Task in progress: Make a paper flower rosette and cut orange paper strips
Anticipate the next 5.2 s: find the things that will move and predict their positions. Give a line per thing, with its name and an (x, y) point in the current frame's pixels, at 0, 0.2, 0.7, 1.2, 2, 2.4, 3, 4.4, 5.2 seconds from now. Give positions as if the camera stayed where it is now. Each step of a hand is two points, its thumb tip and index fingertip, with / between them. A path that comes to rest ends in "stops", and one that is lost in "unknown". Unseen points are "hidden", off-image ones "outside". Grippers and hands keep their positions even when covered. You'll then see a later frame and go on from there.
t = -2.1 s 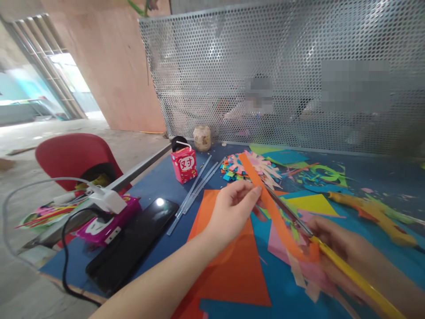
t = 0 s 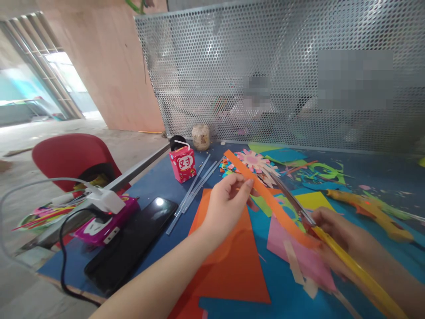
yellow-handled scissors: (315, 229) (320, 226) (322, 224) (331, 221) (319, 213) (318, 216) (321, 221) (312, 232) (311, 237)
orange paper strip: (267, 197) (265, 192) (264, 188) (287, 188) (313, 196) (306, 202) (301, 197) (276, 209) (271, 210)
left hand: (254, 180)/(252, 190) (244, 173)/(243, 183) (261, 183)/(257, 193) (280, 229)/(275, 223) (263, 228)/(270, 225) (272, 210)/(274, 203) (311, 151)/(310, 147) (284, 208)/(267, 196) (277, 204)/(266, 194)
right hand: (305, 235)/(310, 234) (308, 238)/(311, 230) (300, 228)/(307, 218) (305, 220)/(321, 214) (305, 209)/(320, 203) (307, 213)/(324, 204) (303, 215)/(320, 207) (284, 238)/(298, 224) (284, 236)/(300, 226)

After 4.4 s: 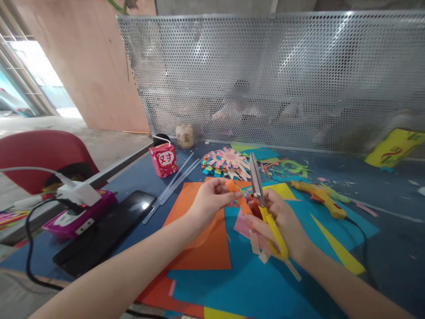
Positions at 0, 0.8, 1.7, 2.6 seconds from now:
yellow-handled scissors: (264, 210) (263, 214) (263, 219) (261, 225)
orange paper strip: (239, 195) (235, 196) (220, 179) (220, 193)
left hand: (245, 194)/(234, 185) (239, 190)/(234, 183) (222, 181)/(225, 170) (229, 194)/(235, 186)
right hand: (242, 217)/(256, 205) (243, 215)/(257, 207) (251, 222)/(259, 212) (253, 224)/(263, 223)

